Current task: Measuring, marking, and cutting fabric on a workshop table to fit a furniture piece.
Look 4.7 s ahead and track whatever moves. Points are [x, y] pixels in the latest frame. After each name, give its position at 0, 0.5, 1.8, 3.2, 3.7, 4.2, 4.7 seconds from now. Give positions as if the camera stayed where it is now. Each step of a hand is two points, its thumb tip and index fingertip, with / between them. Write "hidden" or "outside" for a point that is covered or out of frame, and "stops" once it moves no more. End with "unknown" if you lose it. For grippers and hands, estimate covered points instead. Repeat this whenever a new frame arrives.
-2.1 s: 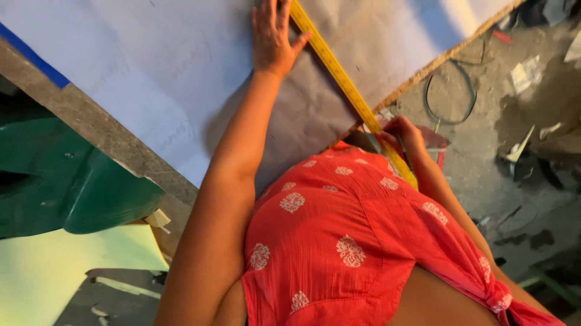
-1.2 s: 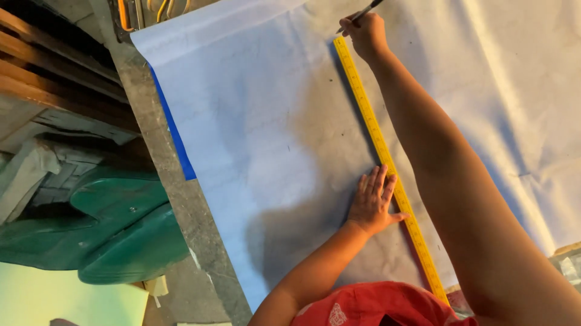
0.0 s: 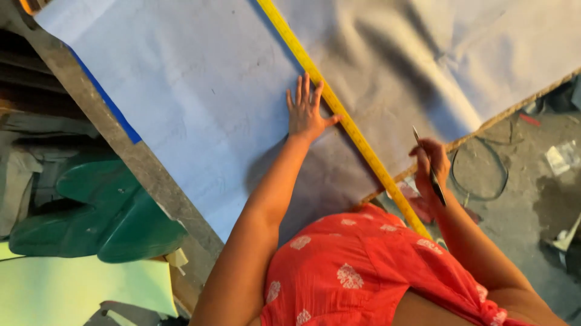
long yellow ruler: [334, 106] [315, 82] [262, 169] [273, 180] [243, 142] [239, 129] [254, 148]
black pen: [429, 168] outside [336, 271] hidden [247, 75] hidden hidden
left hand: [344, 119]/[321, 81] [341, 117]/[318, 81] [274, 174]/[250, 146] [270, 175]/[247, 143] [269, 180]/[246, 146] [270, 179]/[250, 146] [271, 173]/[251, 143]
right hand: [417, 147]/[417, 140] outside [322, 263]/[330, 269] [355, 249]/[350, 247] [231, 72]/[235, 73] [169, 46]/[176, 53] [217, 83]/[227, 91]

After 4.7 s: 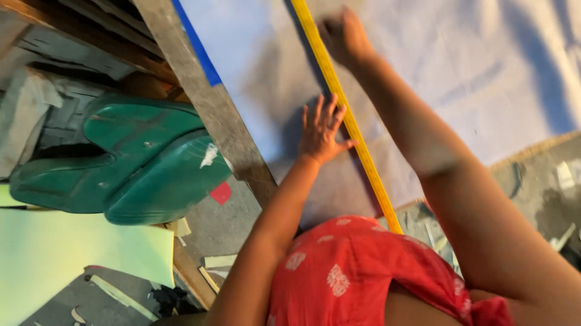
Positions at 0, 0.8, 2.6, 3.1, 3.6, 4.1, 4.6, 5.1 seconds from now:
long yellow ruler: [345, 113] [352, 118] outside outside outside outside outside outside
left hand: [358, 143]/[344, 107] [371, 226]/[386, 203] [503, 112]/[520, 88] [517, 119]/[514, 102] [515, 115]/[511, 98] [521, 116]/[518, 97] [521, 113]/[519, 95] [514, 113]/[509, 96]
right hand: [324, 30]/[335, 41] [398, 231]/[411, 223] unknown

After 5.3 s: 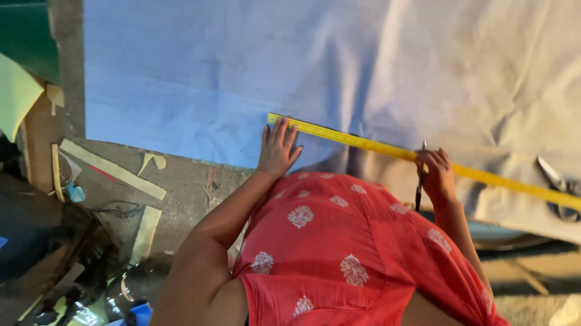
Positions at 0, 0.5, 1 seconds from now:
long yellow ruler: [431, 163] [444, 21] [452, 7]
black pen: [421, 177] [462, 44] [484, 11]
left hand: [303, 146]/[298, 124] [327, 32]/outside [325, 28]/outside
right hand: [416, 158]/[416, 158] [458, 33]/[455, 25] outside

